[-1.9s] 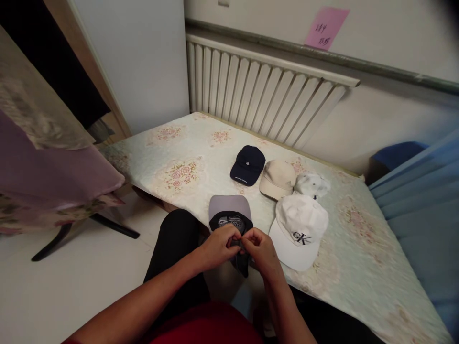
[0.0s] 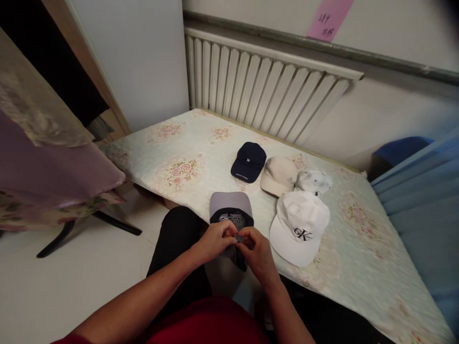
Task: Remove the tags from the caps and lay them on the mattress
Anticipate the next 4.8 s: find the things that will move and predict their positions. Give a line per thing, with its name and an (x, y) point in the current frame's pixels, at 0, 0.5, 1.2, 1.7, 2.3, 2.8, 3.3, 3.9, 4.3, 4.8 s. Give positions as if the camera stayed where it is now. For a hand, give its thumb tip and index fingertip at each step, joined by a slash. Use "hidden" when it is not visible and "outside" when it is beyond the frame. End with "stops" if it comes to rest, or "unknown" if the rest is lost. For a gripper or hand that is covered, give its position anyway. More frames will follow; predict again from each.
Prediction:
gray "Always" baseball cap: (232, 221) (232, 220) (232, 221) (231, 222) (232, 222) (231, 223) (232, 224) (231, 224) (230, 224) (225, 256)
left hand: (235, 241)/(236, 237) (235, 240)/(237, 236) (233, 242)/(235, 236) (224, 239)/(229, 234) (230, 243)/(235, 238) (233, 246)/(229, 251) (233, 254)/(228, 258) (227, 252)/(224, 257) (224, 250)/(221, 255) (220, 225)/(215, 229)
right hand: (239, 244)/(239, 237) (240, 244)/(239, 237) (238, 246)/(237, 239) (240, 246)/(237, 236) (239, 247)/(234, 245) (242, 244)/(241, 251) (242, 245)/(242, 251) (252, 246)/(240, 240) (247, 247)/(240, 247) (255, 239)/(257, 249)

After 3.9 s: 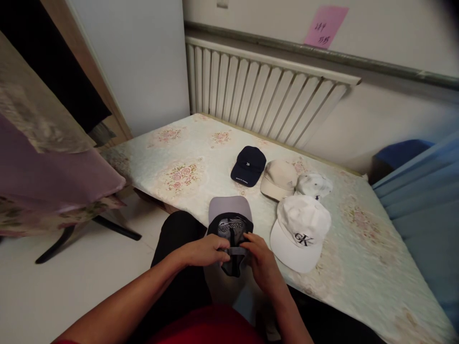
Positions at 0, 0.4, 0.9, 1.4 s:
gray "Always" baseball cap: (231, 229) (230, 229) (224, 263) (235, 263)
left hand: (228, 258)/(224, 263) (225, 256)/(221, 261) (219, 231)/(214, 235) (218, 214)/(220, 221)
right hand: (252, 252)/(240, 245) (248, 253)/(240, 253) (256, 246)/(257, 255) (273, 250)/(273, 255)

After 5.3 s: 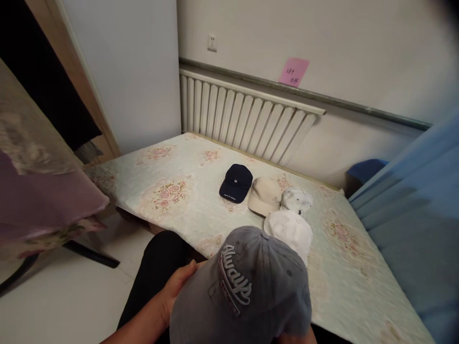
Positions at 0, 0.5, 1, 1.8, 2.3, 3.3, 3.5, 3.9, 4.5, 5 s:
gray "Always" baseball cap: (240, 289) (231, 288) (214, 271) (217, 279) (221, 279) (237, 223) stops
left hand: (200, 263)/(218, 266) (187, 265)/(209, 279) (190, 264)/(206, 266) (202, 243)/(215, 242) (204, 243)/(218, 246) (230, 211)/(230, 209) (226, 211)/(227, 209) (220, 213)/(220, 210) (208, 238)/(211, 232) (206, 244)/(210, 235)

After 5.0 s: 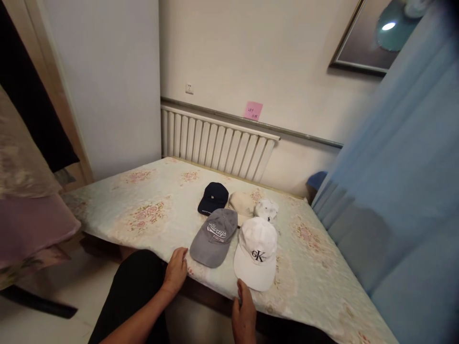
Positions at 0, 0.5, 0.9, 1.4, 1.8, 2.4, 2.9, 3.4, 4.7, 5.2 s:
left hand: (184, 259)/(189, 250) (184, 259)/(190, 249) (183, 261)/(189, 251) (192, 254)/(194, 247) (223, 247)/(222, 221) (219, 249)/(223, 222) (220, 252)/(222, 224) (220, 253)/(221, 225) (217, 253)/(219, 226) (213, 253)/(215, 228)
right hand: (238, 298)/(239, 281) (238, 299)/(239, 281) (238, 299)/(239, 282) (240, 289)/(240, 277) (251, 257)/(262, 235) (249, 257)/(257, 233) (248, 258)/(256, 234) (246, 258)/(254, 234) (241, 257)/(249, 234) (236, 256)/(242, 235)

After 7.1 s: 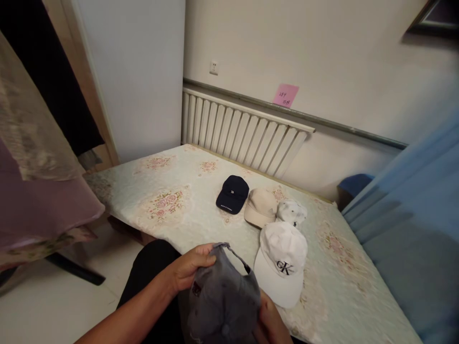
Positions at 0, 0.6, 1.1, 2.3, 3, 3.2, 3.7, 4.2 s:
gray "Always" baseball cap: (224, 298) (224, 334) (219, 330) (222, 340) (219, 340) (219, 337) (218, 341) (211, 326)
left hand: (218, 262)/(227, 255) (236, 300)/(233, 296) (241, 303)/(234, 308) (244, 306)/(238, 312) (237, 306)/(236, 310) (238, 306)/(235, 308) (236, 299)/(233, 304) (229, 274)/(225, 282)
right hand: (250, 304)/(240, 290) (238, 301)/(237, 295) (243, 309)/(236, 305) (242, 311)/(244, 305) (241, 304)/(242, 299) (246, 301)/(242, 298) (248, 300)/(236, 300) (240, 319)/(237, 302)

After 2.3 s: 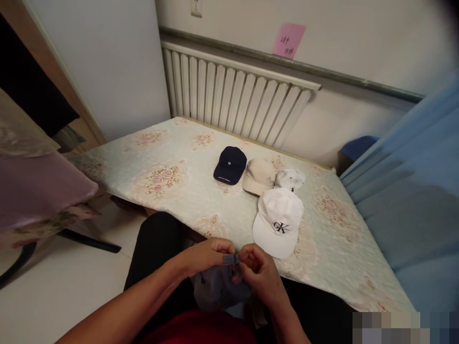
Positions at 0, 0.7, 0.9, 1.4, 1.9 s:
gray "Always" baseball cap: (219, 286) (217, 286) (216, 284) (216, 287) (209, 276)
left hand: (239, 260)/(234, 264) (233, 260)/(232, 263) (234, 260)/(231, 261) (231, 254)/(229, 258) (223, 235)/(220, 242)
right hand: (238, 263)/(239, 259) (237, 258)/(238, 254) (242, 255)/(238, 253) (244, 255)/(233, 255) (237, 269)/(234, 257)

